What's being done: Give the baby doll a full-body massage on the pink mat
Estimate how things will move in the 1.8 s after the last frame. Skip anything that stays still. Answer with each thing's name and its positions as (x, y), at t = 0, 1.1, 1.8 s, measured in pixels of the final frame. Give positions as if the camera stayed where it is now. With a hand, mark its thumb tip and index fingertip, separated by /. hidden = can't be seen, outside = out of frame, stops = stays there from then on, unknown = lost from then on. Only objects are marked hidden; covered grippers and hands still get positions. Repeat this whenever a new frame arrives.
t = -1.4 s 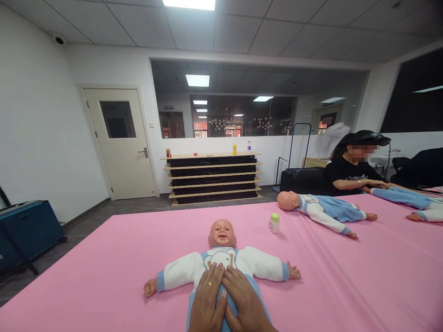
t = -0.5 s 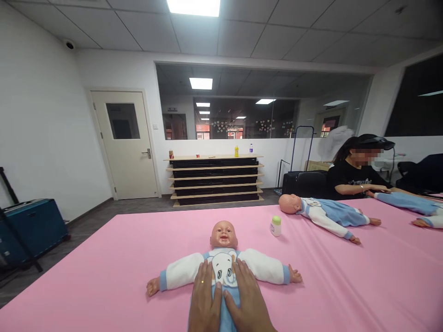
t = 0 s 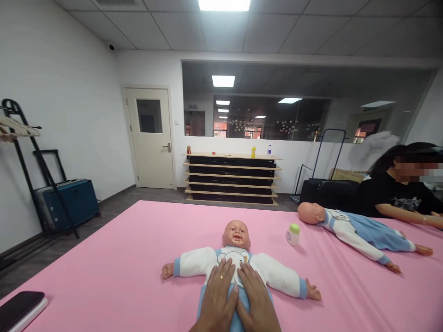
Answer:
left hand: (232, 289)/(235, 266) (223, 280)/(228, 263) (233, 289)/(236, 266)

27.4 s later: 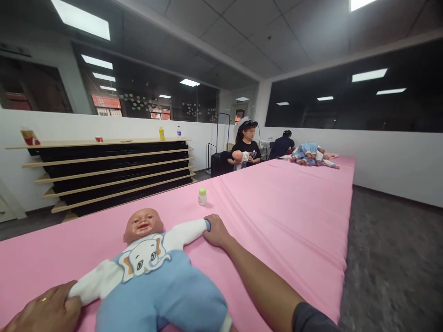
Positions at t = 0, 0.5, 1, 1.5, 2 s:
baby doll in blue and white elephant romper: (152, 275) (153, 269) (142, 276) (157, 272) (155, 271)
right hand: (207, 231)/(204, 220) (203, 230)/(204, 220) (206, 230)/(204, 218) (208, 227)/(208, 216) (212, 224)/(209, 212)

